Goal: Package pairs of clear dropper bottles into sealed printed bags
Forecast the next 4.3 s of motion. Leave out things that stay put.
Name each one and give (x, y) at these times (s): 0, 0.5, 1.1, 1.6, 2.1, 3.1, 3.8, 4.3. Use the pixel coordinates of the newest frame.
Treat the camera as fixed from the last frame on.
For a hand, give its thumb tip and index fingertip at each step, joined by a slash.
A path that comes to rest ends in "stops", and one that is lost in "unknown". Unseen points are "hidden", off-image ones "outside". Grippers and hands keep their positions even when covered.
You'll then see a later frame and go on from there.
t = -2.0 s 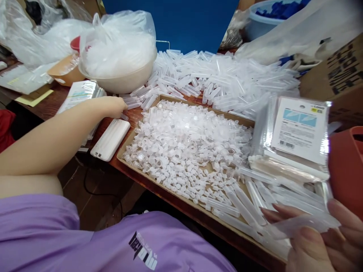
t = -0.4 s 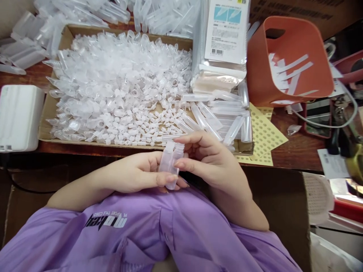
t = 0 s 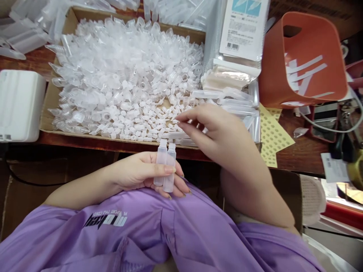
clear dropper bottle: (161, 162) (157, 161) (158, 160) (169, 161) (174, 167) (172, 163) (166, 162) (176, 170)
clear dropper bottle: (170, 168) (164, 167) (166, 165) (176, 168) (183, 173) (178, 173) (172, 171) (183, 178)
white nozzle tip: hidden hidden hidden (193, 152) (198, 160) (194, 154) (187, 153) (198, 167)
white nozzle tip: hidden hidden hidden hidden hidden hidden (172, 133) (189, 158)
left hand: (180, 169)/(183, 174) (175, 165)/(176, 174) (177, 165)/(185, 167) (184, 171)/(192, 176) (192, 178)/(198, 183) (192, 168)/(198, 176) (185, 169)/(191, 177) (197, 181)/(196, 187)
right hand: (178, 126)/(171, 124) (164, 123)/(162, 121) (168, 120)/(167, 119) (199, 150)/(188, 155) (202, 159)/(192, 160) (184, 123)/(175, 127) (176, 131)/(174, 134) (193, 153)/(188, 161)

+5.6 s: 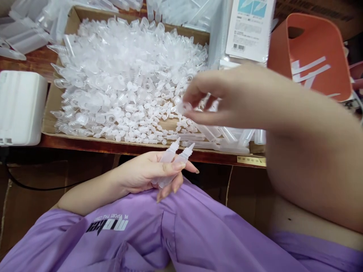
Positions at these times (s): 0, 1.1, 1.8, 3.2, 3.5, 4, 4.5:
clear dropper bottle: (167, 159) (182, 168) (184, 168) (166, 156) (175, 160) (185, 169) (189, 175)
clear dropper bottle: (175, 166) (195, 175) (196, 173) (172, 167) (182, 171) (195, 174) (199, 179)
white nozzle tip: (178, 142) (197, 155) (200, 154) (175, 138) (187, 143) hidden hidden
clear pointed cap: (183, 107) (213, 165) (211, 164) (188, 146) (198, 152) (208, 164) (212, 171)
clear pointed cap: hidden hidden hidden (189, 95) (193, 128) (199, 156) hidden
left hand: (188, 164)/(196, 173) (210, 182)/(211, 190) (211, 179)/(197, 191) (187, 158)/(195, 169) (198, 165)/(203, 174) (213, 180)/(206, 189) (219, 186)/(195, 199)
right hand: (190, 109)/(183, 109) (218, 175)/(205, 168) (210, 169)/(207, 171) (186, 98)/(187, 96) (195, 131)/(193, 120) (196, 157)/(204, 157) (199, 162)/(202, 167)

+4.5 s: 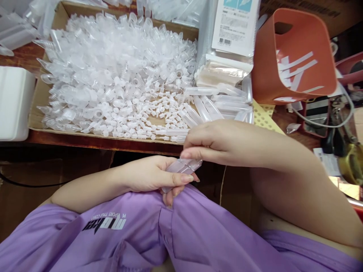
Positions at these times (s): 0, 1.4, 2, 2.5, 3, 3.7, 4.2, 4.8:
clear dropper bottle: (174, 168) (173, 162) (173, 141) (193, 127) (259, 135) (239, 144) (254, 145) (226, 132)
clear dropper bottle: (183, 172) (181, 170) (183, 150) (207, 128) (283, 138) (252, 146) (269, 150) (248, 130)
clear pointed cap: (196, 163) (194, 161) (195, 129) (210, 93) (319, 117) (273, 123) (295, 134) (279, 110)
clear pointed cap: hidden (186, 147) (182, 122) (194, 93) (289, 103) (257, 119) (285, 115) (249, 106)
clear bag with printed card: (235, 22) (235, 22) (235, 22) (235, 22) (235, 22) (241, 12) outside (182, 69)
left hand: (200, 177)/(179, 191) (200, 172)/(177, 189) (201, 139)/(205, 154) (229, 118)/(232, 128) (327, 2)/(256, 40) (244, 16)/(204, 23) outside (165, 90)/(172, 75)
right hand: (182, 154)/(188, 160) (180, 157)/(186, 156) (219, 115)/(202, 113) (228, 152)/(200, 154) (262, 152)/(221, 158) (241, 155)/(211, 156) (254, 160)/(219, 158) (217, 138)/(203, 138)

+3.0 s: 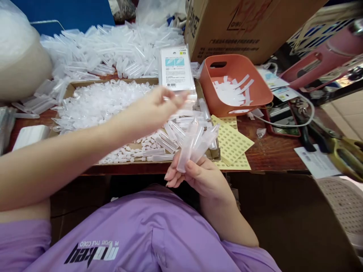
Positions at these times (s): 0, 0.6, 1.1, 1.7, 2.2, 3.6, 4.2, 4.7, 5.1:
clear dropper bottle: (187, 150) (184, 157) (190, 157) (164, 150) (156, 152) (168, 158) (171, 171) (149, 194) (151, 183)
clear dropper bottle: (200, 150) (193, 158) (201, 159) (175, 147) (167, 148) (178, 160) (180, 176) (157, 191) (157, 183)
clear pointed cap: (213, 133) (202, 138) (213, 145) (185, 132) (175, 134) (189, 146) (190, 164) (156, 172) hidden
clear pointed cap: (195, 126) (192, 137) (203, 133) (171, 132) (163, 133) (176, 139) (179, 141) (147, 174) hidden
clear bag with printed card: (175, 70) (177, 70) (155, 62) (128, 116) (117, 114) (119, 141) (140, 150) (148, 142) (152, 142)
white adhesive backing strip: hidden hidden (155, 99) hidden hidden (136, 185) (133, 193) (139, 180) (141, 187)
left hand: (183, 80)/(172, 92) (176, 74)/(157, 79) (149, 56)/(149, 59) (119, 129)/(122, 121) (119, 139)/(121, 130) (138, 175)/(131, 152) (138, 178)/(132, 148) (143, 164)/(137, 137) (148, 174)/(156, 154)
right hand: (183, 162)/(170, 170) (180, 166)/(170, 170) (185, 168)/(173, 171) (160, 155)/(152, 156) (151, 155)/(144, 158) (159, 166)/(153, 166) (160, 187)/(153, 192) (149, 204)/(147, 213) (152, 187)/(144, 194)

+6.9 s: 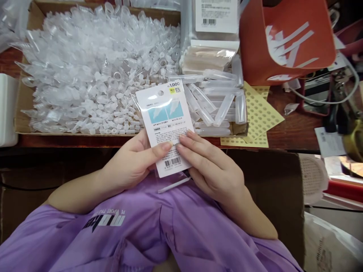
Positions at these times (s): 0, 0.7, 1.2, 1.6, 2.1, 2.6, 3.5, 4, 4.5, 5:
clear bag with printed card: (166, 132) (174, 135) (188, 119) (168, 135) (163, 138) (166, 134) (173, 124) (173, 116) (180, 113) (176, 121)
white adhesive backing strip: (174, 185) (178, 191) (194, 150) (173, 195) (166, 195) (162, 185) (160, 172) (163, 159) hidden hidden
left hand: (176, 140)/(178, 125) (173, 131)/(180, 121) (157, 86)/(178, 90) (169, 133)/(182, 123) (165, 146)/(178, 135) (163, 157)/(173, 153) (161, 153)/(172, 145) (171, 148)/(181, 143) (179, 154)/(189, 143) (160, 145)/(168, 141)
right hand: (185, 159)/(173, 146) (188, 158)/(176, 141) (212, 118)/(185, 107) (187, 162)/(174, 144) (179, 160)/(168, 142) (176, 164)/(172, 146) (173, 161)/(167, 143) (167, 171)/(161, 169) (169, 169)/(163, 166) unknown

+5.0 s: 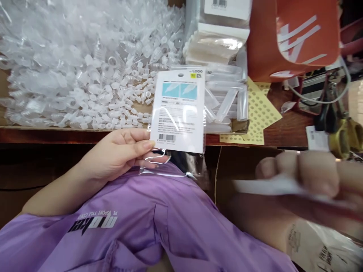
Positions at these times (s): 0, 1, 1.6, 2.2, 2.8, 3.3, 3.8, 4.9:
clear bag with printed card: (179, 116) (181, 119) (172, 123) (174, 121) (178, 117) (182, 116) (184, 117) (187, 118)
left hand: (162, 143)/(170, 138) (165, 146)/(171, 145) (165, 153)/(177, 150) (162, 158)/(173, 160) (162, 158)/(174, 160) (163, 157)/(173, 163) (168, 159)/(177, 152) (179, 162)/(182, 148)

